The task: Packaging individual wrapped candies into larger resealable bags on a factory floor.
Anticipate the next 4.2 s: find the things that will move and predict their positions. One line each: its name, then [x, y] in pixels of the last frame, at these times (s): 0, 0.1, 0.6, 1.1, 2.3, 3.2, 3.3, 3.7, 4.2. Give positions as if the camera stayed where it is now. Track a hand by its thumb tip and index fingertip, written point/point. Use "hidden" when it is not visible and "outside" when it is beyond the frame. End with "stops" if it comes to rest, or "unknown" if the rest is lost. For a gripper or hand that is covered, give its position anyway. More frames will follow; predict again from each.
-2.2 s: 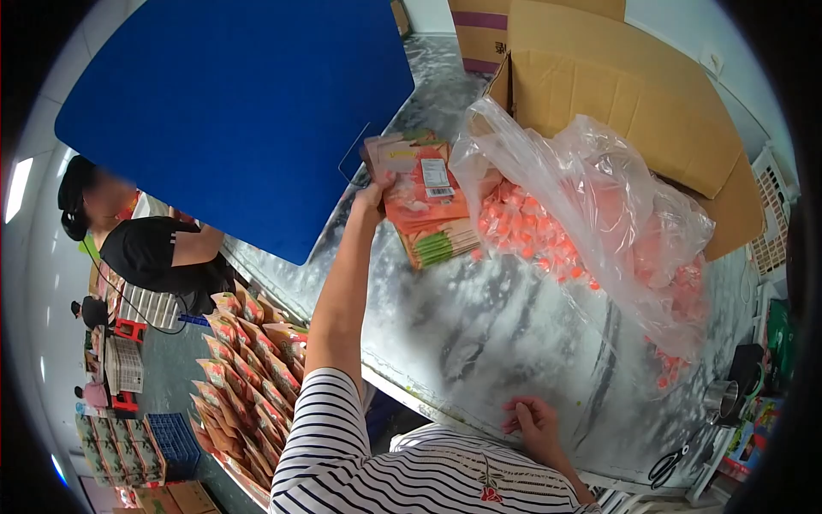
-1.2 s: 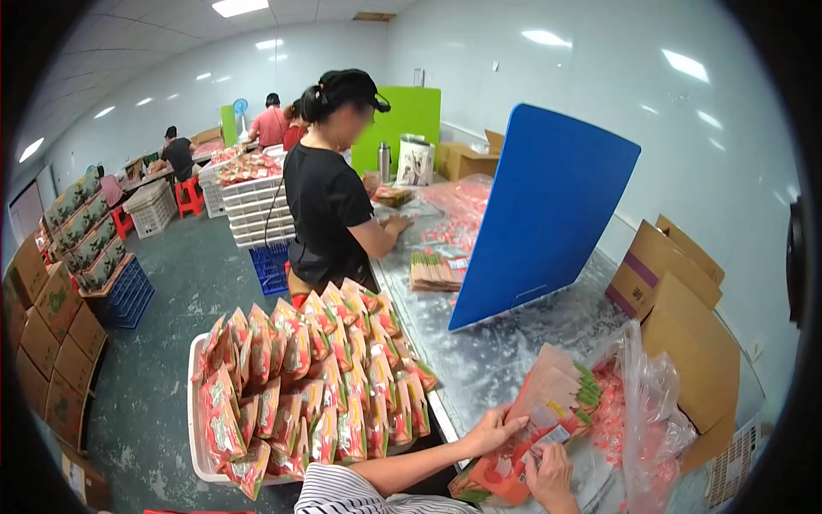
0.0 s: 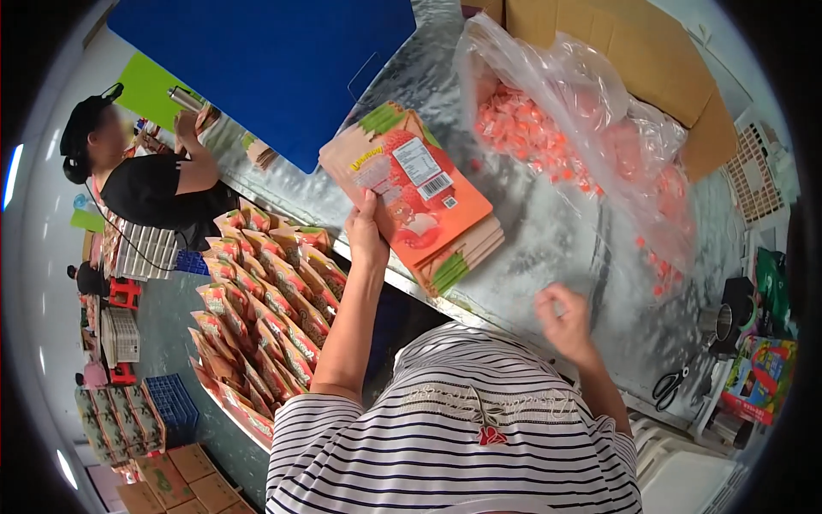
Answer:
stack of empty orange pouches: [411, 195] [405, 193] [388, 110] [408, 204] [362, 201] [387, 190] [367, 196] [387, 172] [405, 166]
small bunch of wrapped candy: hidden hidden [629, 294] [635, 291] [617, 296] [638, 311] [631, 300] [684, 296] [739, 281]
left hand: [369, 190]/[374, 184] [364, 186]/[369, 180] [368, 152]/[363, 144] [411, 240]/[418, 211] [374, 163]/[368, 154] [352, 185]/[343, 177] [339, 203]/[325, 194] [360, 197]/[363, 198] [406, 198]/[386, 171]
right hand: [541, 297]/[543, 306] [581, 283]/[577, 292] [636, 277]/[627, 289] [647, 275]/[637, 284] [630, 280]/[619, 287] [642, 300]/[635, 303] [631, 294]/[628, 295] [685, 286]/[685, 285] [738, 271]/[739, 272]

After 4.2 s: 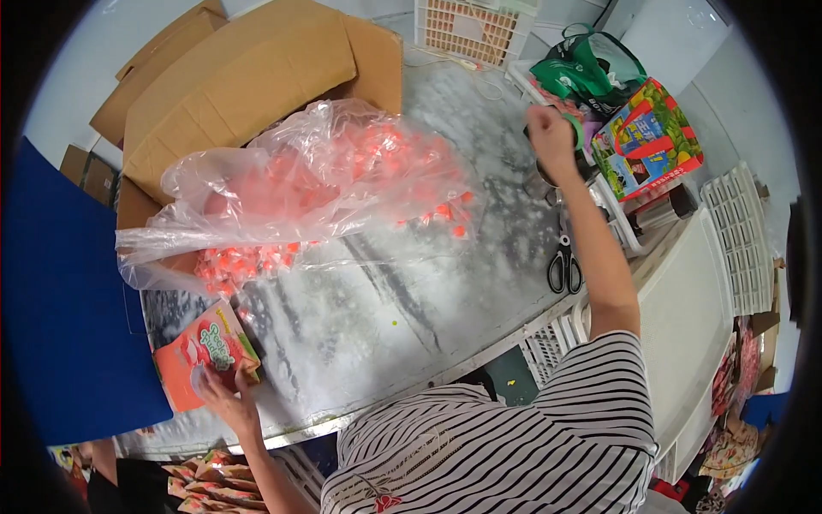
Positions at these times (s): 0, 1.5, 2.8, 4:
left hand: [232, 375]/[202, 371] [251, 364]/[233, 355] [318, 408]/[304, 399] [340, 417]/[332, 404]
right hand: [525, 115]/[530, 113] [250, 352]/[256, 335] [328, 370]/[330, 370] [316, 292]/[320, 284]

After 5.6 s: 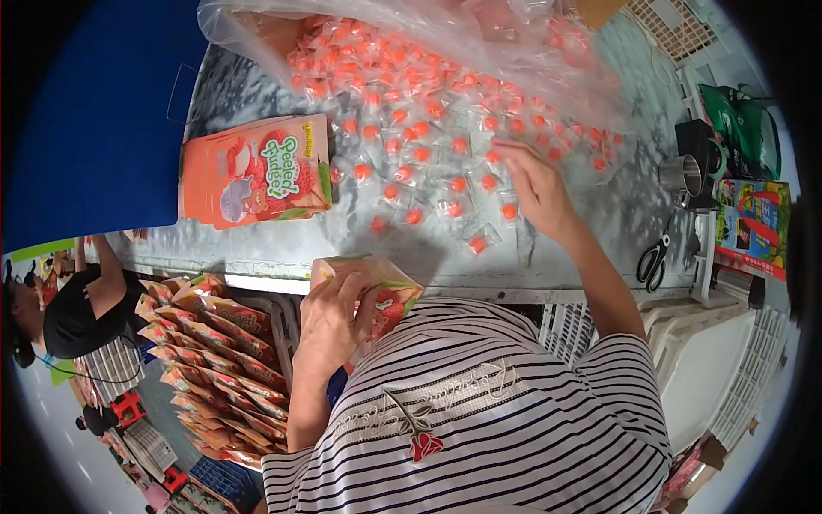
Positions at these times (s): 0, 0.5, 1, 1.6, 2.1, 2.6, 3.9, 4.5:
orange Peeled Fudge pouch: [369, 302] [373, 304] [374, 307] [374, 305] [370, 296] [369, 294] [385, 281] [374, 292]
handful of wrapped red candies: [466, 208] [466, 208] [456, 240] [441, 232] [444, 208] [461, 211] hidden hidden
left hand: [371, 292]/[366, 287] [377, 295]/[372, 284] [377, 304]/[372, 293] [382, 299]/[374, 290] [399, 286]/[391, 276] [400, 282]/[391, 274] [440, 310]/[435, 302] [371, 296]/[366, 294]
right hand: [513, 161]/[497, 148] [498, 194]/[482, 180] [473, 220]/[458, 205] [437, 248]/[432, 217] [447, 206]/[445, 196] [454, 202]/[455, 191] [416, 295]/[391, 266] [432, 275]/[418, 262]

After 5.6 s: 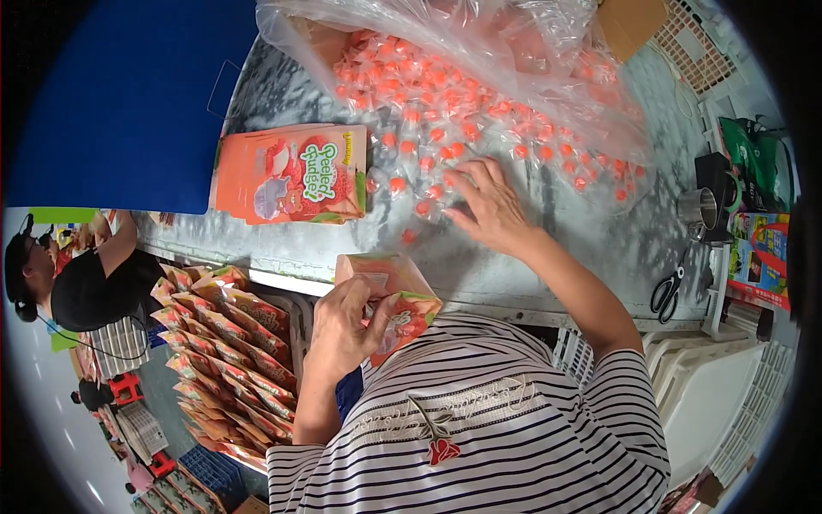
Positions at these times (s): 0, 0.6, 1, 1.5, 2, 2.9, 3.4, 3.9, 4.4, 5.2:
orange Peeled Fudge pouch: [388, 302] [388, 297] [389, 300] [393, 298] [387, 296] [395, 288] [400, 277] [399, 273] [405, 287] [315, 285]
handful of wrapped red candies: [450, 193] [503, 221] [503, 221] [492, 211] [505, 222] [522, 217] [430, 225] [446, 240] hidden hidden
left hand: [393, 300]/[380, 297] [389, 293]/[378, 294] [395, 299]/[385, 293] [402, 297]/[389, 292] [393, 294]/[381, 291] [412, 288]/[400, 281] [436, 285]/[427, 278] [448, 292]/[440, 285] [426, 319]/[419, 309] [303, 301]/[291, 309]
right hand: [454, 213]/[457, 178] [530, 231]/[540, 187] [510, 212]/[509, 165] [449, 204]/[433, 192] [533, 193]/[527, 171] [499, 217]/[503, 209] [433, 208]/[423, 204] [440, 215]/[436, 201] [511, 159]/[465, 159] [383, 213]/[372, 178]

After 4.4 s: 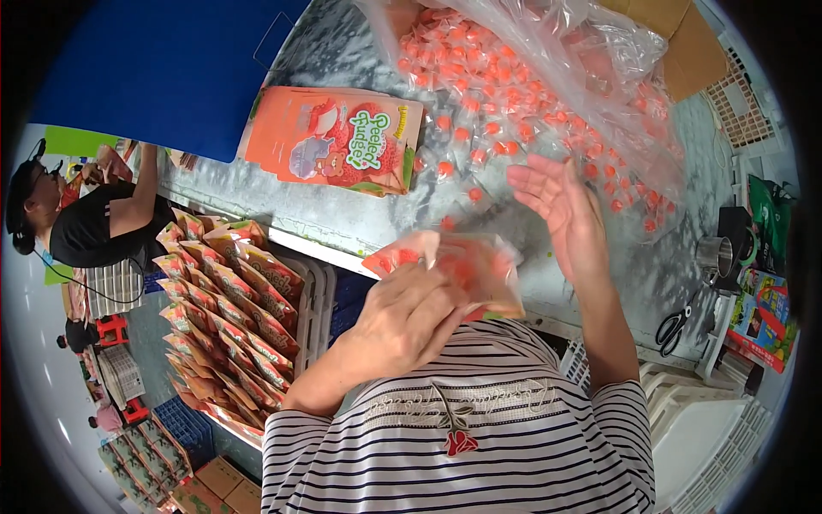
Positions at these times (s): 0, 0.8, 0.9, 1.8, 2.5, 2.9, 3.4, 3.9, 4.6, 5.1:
orange Peeled Fudge pouch: [447, 272] [354, 255] [354, 251] [348, 248] [351, 253] [342, 248] [364, 249] [469, 228] [460, 230] [469, 264]
handful of wrapped red candies: hidden hidden hidden [451, 232] [459, 218] [459, 231] [470, 238] [569, 173] [478, 219] hidden
left hand: [462, 309]/[460, 298] [338, 270]/[323, 277] [339, 268]/[325, 274] [333, 266]/[319, 271] [333, 268]/[318, 273] [325, 265]/[312, 272] [356, 270]/[339, 275] [473, 249]/[467, 242] [466, 266]/[456, 241] [446, 264]/[466, 238]
right hand: [571, 168]/[521, 158] [421, 195]/[417, 157] [420, 198]/[416, 168] [444, 191]/[442, 168] [406, 246]/[400, 215] [480, 226]/[485, 174] [465, 256]/[457, 236] [576, 115]/[545, 106] [506, 267]/[500, 251] [509, 298]/[500, 262]

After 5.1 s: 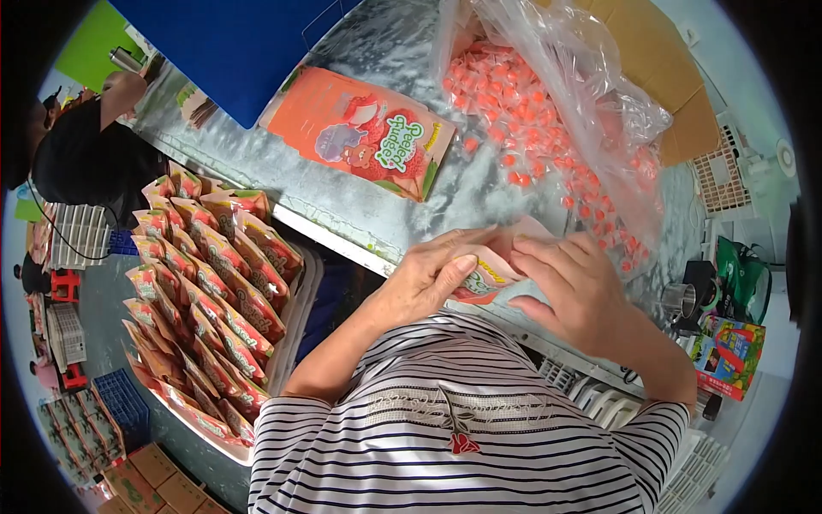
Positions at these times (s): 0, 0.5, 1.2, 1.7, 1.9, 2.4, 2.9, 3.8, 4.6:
orange Peeled Fudge pouch: [495, 267] [502, 297] [498, 293] [468, 262] [468, 262] [471, 265] [471, 272] [271, 280] [231, 357]
left hand: [476, 263]/[488, 246] [491, 292]/[505, 267] [482, 276]/[494, 272] [435, 225]/[446, 237] [432, 224]/[439, 237] [465, 245]/[462, 241] [443, 230]/[441, 263] [238, 344]/[229, 341] [207, 361]/[205, 357]
right hand: [524, 302]/[525, 268] [513, 321]/[532, 314] [514, 325]/[515, 304] [506, 238]/[499, 232] [506, 236]/[500, 231] [490, 245]/[478, 234] [510, 244]/[500, 246] [294, 241]/[283, 229] [253, 349]/[253, 343]

